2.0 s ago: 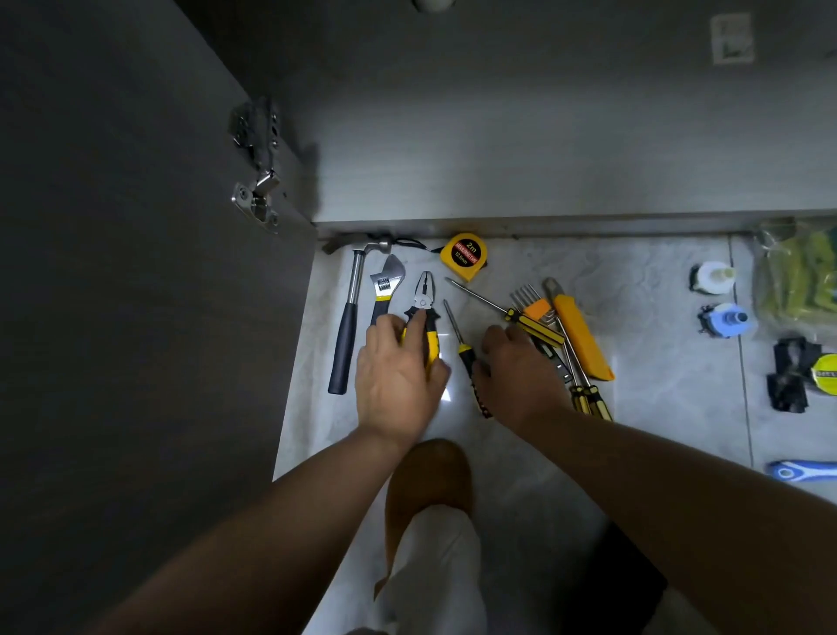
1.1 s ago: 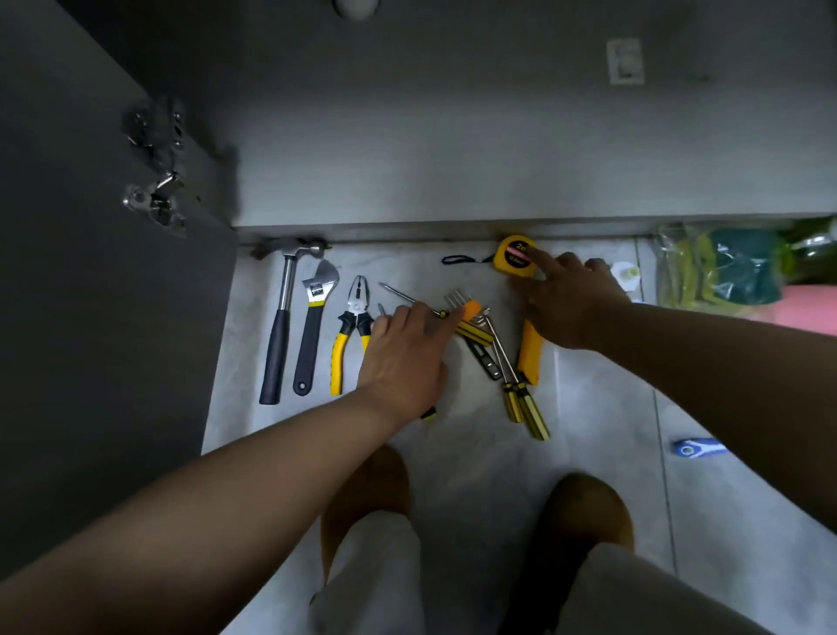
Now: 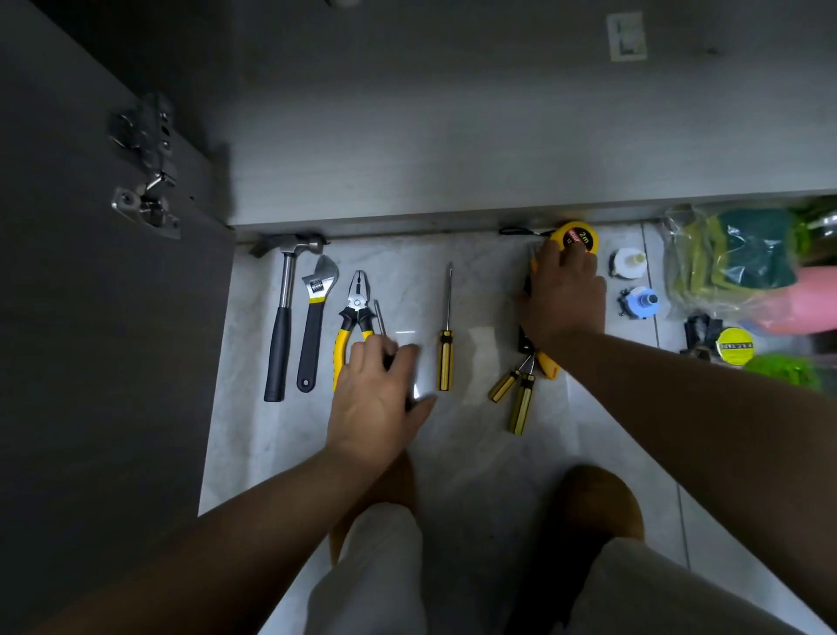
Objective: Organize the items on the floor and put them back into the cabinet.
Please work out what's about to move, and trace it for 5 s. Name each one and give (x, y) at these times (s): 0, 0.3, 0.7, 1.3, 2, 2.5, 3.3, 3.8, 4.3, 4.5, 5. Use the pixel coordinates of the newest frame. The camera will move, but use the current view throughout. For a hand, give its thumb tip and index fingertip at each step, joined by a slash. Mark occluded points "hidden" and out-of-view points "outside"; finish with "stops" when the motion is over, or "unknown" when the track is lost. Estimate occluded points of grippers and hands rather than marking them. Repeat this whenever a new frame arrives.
yellow-handled pliers: (356, 322) (356, 322) (356, 322) (356, 322) (357, 323) (357, 287) stops
screwdriver with thick black and yellow grip: (387, 350) (407, 346) (406, 330) (395, 300) (397, 298) (397, 298) (395, 289) stops
long yellow-striped screwdriver: (446, 329) (446, 329) (443, 328) (421, 310) (416, 308) (409, 308) (408, 294) (406, 296) (424, 298) stops
long yellow-striped screwdriver: (530, 372) (519, 364) (519, 364) (519, 364) (519, 364) (519, 364) (519, 364) (519, 364) (528, 377) (530, 377) (484, 345)
small yellow-striped screwdriver: (517, 372) (518, 367) (518, 367) (518, 367) (518, 367) (518, 367) (518, 367) (518, 367) (518, 367) (516, 371) (532, 349)
black voltage tester pen: (524, 338) (517, 313) stops
yellow utility knife: (540, 343) (564, 326) stops
left hand: (434, 402)/(415, 354) (427, 410)/(421, 358) (415, 389)/(415, 338) (406, 363)/(399, 310) (368, 396)/(375, 343) (373, 347)/(377, 299) (406, 346)/(403, 302) (398, 355)/(399, 305) (478, 404)/(501, 361) (486, 409)/(514, 385) (493, 364)/(487, 382)
right hand: (528, 293)/(551, 256) (460, 392)/(468, 362) (444, 368)/(458, 356) (429, 349)/(442, 337) (425, 354)/(440, 329) (431, 354)/(442, 334) (431, 338)/(445, 327) (431, 340)/(441, 330) (515, 393)/(538, 385) (516, 403)/(528, 401) (485, 393)/(490, 382)

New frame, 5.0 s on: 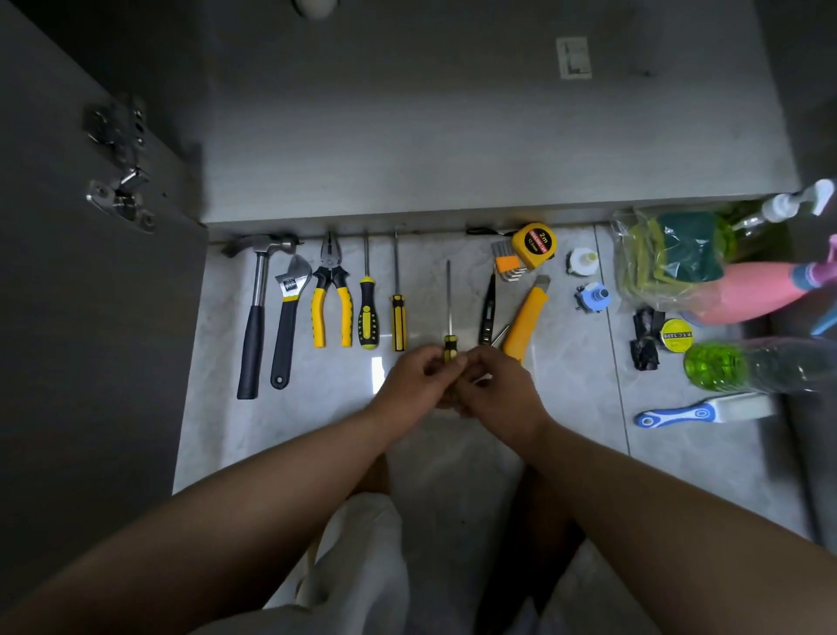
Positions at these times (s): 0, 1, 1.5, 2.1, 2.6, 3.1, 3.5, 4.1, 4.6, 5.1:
long yellow-striped screwdriver: (450, 333) (429, 292) (428, 292) stops
small yellow-striped screwdriver: (496, 339) (469, 323) (456, 308) (447, 298) stops
black voltage tester pen: (488, 310) (488, 310) (488, 310) (488, 310) (488, 310) (495, 306) (507, 315) (516, 386) stops
yellow utility knife: (526, 321) (526, 321) (526, 321) (526, 321) (526, 321) (530, 329) (551, 346) (585, 373) stops
hex key set in orange holder: (509, 261) (509, 261) (509, 261) (509, 261) (509, 261) (509, 261) (509, 261) (509, 261) (487, 279) (477, 260)
left hand: (461, 354)/(456, 373) (436, 340)/(440, 310) (429, 339)/(434, 303) (427, 338)/(431, 310) (456, 328)/(459, 297) (475, 329)/(498, 296) (496, 361)/(505, 337) (495, 316)/(525, 292) (464, 316)/(501, 287) (460, 295)/(486, 264)
right hand: (454, 383)/(459, 372) (468, 352)/(462, 342) (458, 323)/(467, 315) (449, 313)/(460, 305) (556, 342)/(550, 327) (516, 360)/(517, 320) (539, 379)/(535, 340) (562, 333)/(549, 298) (541, 278)/(524, 227) (540, 276)/(519, 228)

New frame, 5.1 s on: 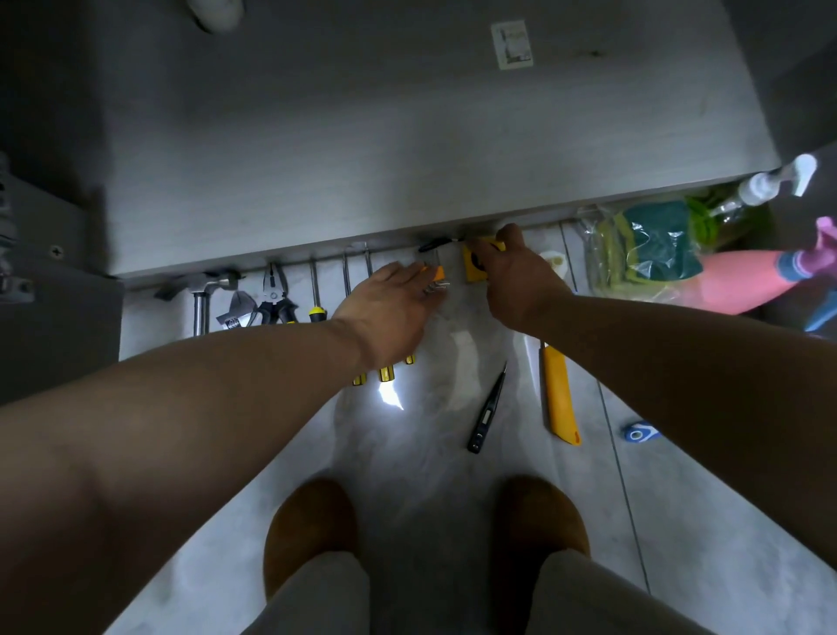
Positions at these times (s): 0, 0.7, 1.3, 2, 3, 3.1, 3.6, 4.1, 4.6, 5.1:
claw hammer with black grip: (201, 321) (201, 321) (201, 321) (201, 321) (192, 356) (194, 358) (186, 378) (269, 362) (294, 361) (278, 386)
adjustable wrench: (239, 314) (239, 314) (239, 314) (239, 314) (239, 314) (239, 314) (239, 314) (239, 314) (236, 364) (234, 380)
black voltage tester pen: (488, 411) (490, 410) (463, 325) (453, 322) (453, 340) stops
yellow utility knife: (558, 388) (564, 388) (511, 342) (506, 338) (510, 346) stops
left hand: (418, 318)/(445, 280) (478, 450)/(509, 406) (455, 373)/(464, 346) (464, 370)/(463, 332) (209, 392)/(185, 365) (206, 392)/(181, 381) (200, 403)/(195, 401) (268, 427)/(278, 382) (240, 398)/(216, 388) (239, 420)/(242, 416)
right hand: (503, 288)/(476, 237) (551, 420)/(542, 367) (510, 371)/(514, 313) (507, 373)/(515, 315) (368, 370)/(367, 363) (344, 385)/(340, 382) (301, 408)/(299, 408) (253, 359)/(264, 361) (281, 356)/(293, 365) (265, 378)/(278, 387)

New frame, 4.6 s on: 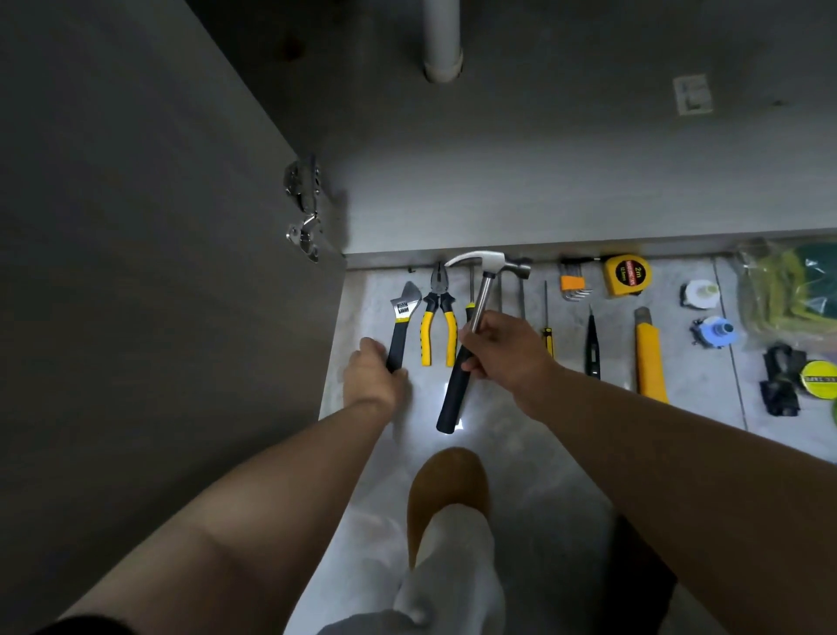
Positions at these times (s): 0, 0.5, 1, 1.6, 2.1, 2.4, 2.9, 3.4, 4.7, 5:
claw hammer with black grip: (471, 338) (462, 353) (614, 243) outside (402, 170) (383, 158) (373, 145) (365, 151) (356, 157) (356, 157)
adjustable wrench: (398, 340) (400, 351) (524, 244) (745, 32) (545, 182) (520, 192) (508, 182) (523, 202) (482, 183) (413, 164)
left hand: (402, 367)/(385, 356) (406, 382)/(409, 380) (535, 325)/(552, 295) (714, 51)/(678, 123) (398, 198)/(393, 194) (387, 183)/(380, 189) (372, 169)/(366, 155) (365, 149)/(359, 139) (502, 166)/(510, 181) (427, 153)/(418, 162)
right hand: (463, 332)/(466, 342) (454, 345)/(459, 355) (588, 220)/(639, 237) (719, 25)/(795, 72) (534, 189)/(548, 204) (512, 197)/(534, 207) (502, 183)/(507, 199) (517, 205)/(528, 218) (474, 211)/(474, 187) (502, 216)/(506, 196)

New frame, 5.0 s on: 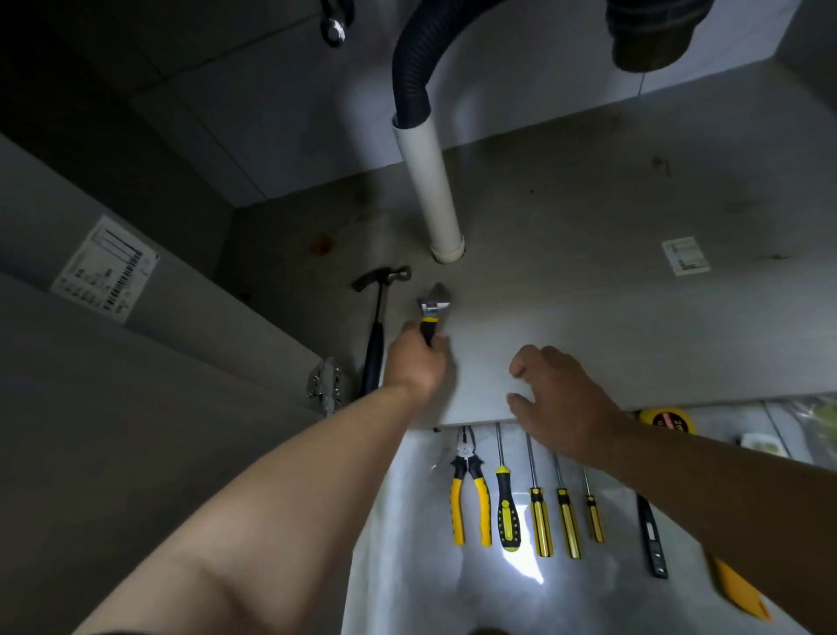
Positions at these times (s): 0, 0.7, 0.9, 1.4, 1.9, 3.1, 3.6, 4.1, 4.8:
adjustable wrench: (426, 336) (409, 331) (404, 337) stops
yellow-handled pliers: (468, 475) (468, 475) (468, 475) (468, 475) (469, 473) (451, 348) (439, 336) (435, 330) (432, 330)
screwdriver with thick black and yellow grip: (504, 481) (504, 481) (504, 481) (504, 481) (504, 481) (525, 361) (485, 331) (469, 327) (462, 322)
left hand: (437, 331)/(429, 337) (414, 367)/(409, 329) (403, 369)/(413, 334) (416, 379)/(420, 344) (493, 500)/(453, 477) (473, 386)/(434, 366) (456, 366)/(421, 345) (450, 378)/(430, 360) (451, 406)/(430, 373)
right hand: (512, 395)/(514, 372) (545, 425)/(531, 359) (549, 427)/(531, 358) (557, 447)/(532, 361) (555, 501)/(539, 481) (524, 438)/(507, 417) (489, 380)/(470, 361) (470, 373)/(465, 339) (474, 379)/(474, 336)

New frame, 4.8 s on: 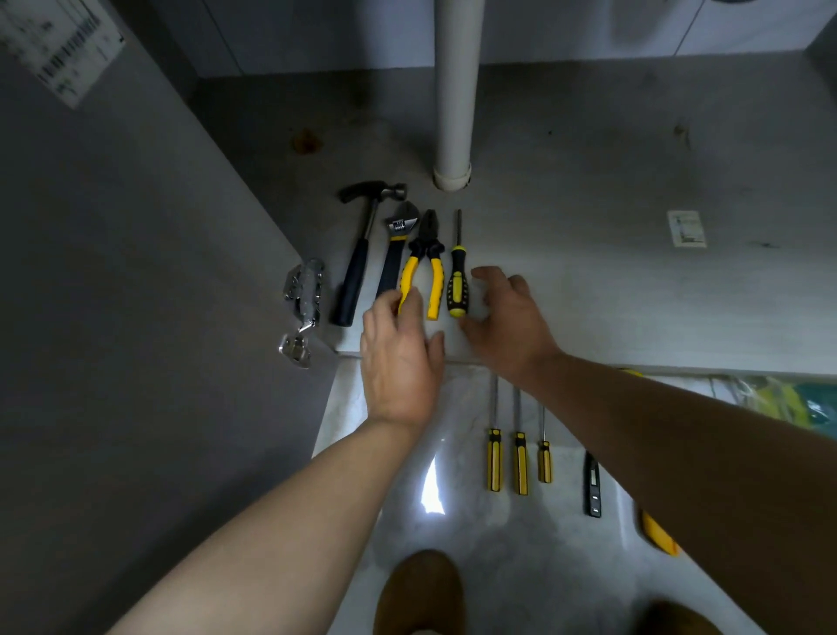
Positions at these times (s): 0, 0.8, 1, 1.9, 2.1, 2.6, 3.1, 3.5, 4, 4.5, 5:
long yellow-striped screwdriver: (494, 428) (496, 428) (479, 438) (503, 246) (510, 251) (506, 262) (497, 258) (484, 254) stops
long yellow-striped screwdriver: (519, 432) (520, 432) (512, 437) (587, 274) (563, 270) (551, 270) (546, 267) (521, 261) (508, 257) stops
black voltage tester pen: (592, 481) (592, 481) (592, 481) (592, 481) (592, 481) (592, 481) (592, 481) (592, 481) (592, 481) (592, 481) (594, 462)
left hand: (436, 337)/(420, 300) (500, 458)/(484, 453) (475, 470)/(463, 466) (515, 293)/(497, 295) (518, 294)/(503, 288) (512, 308)/(508, 274) (483, 313)/(502, 272) (470, 306)/(490, 262) (466, 311)/(486, 265) (508, 354)/(522, 332) (544, 490)/(556, 449)
right hand: (465, 313)/(472, 269) (523, 456)/(529, 451) (507, 459)/(512, 463) (565, 314)/(577, 315) (552, 304)/(564, 310) (543, 318)/(557, 297) (540, 322)/(545, 282) (518, 315)/(519, 272) (510, 307)/(511, 268) (555, 352)/(555, 360) (590, 513)/(584, 467)

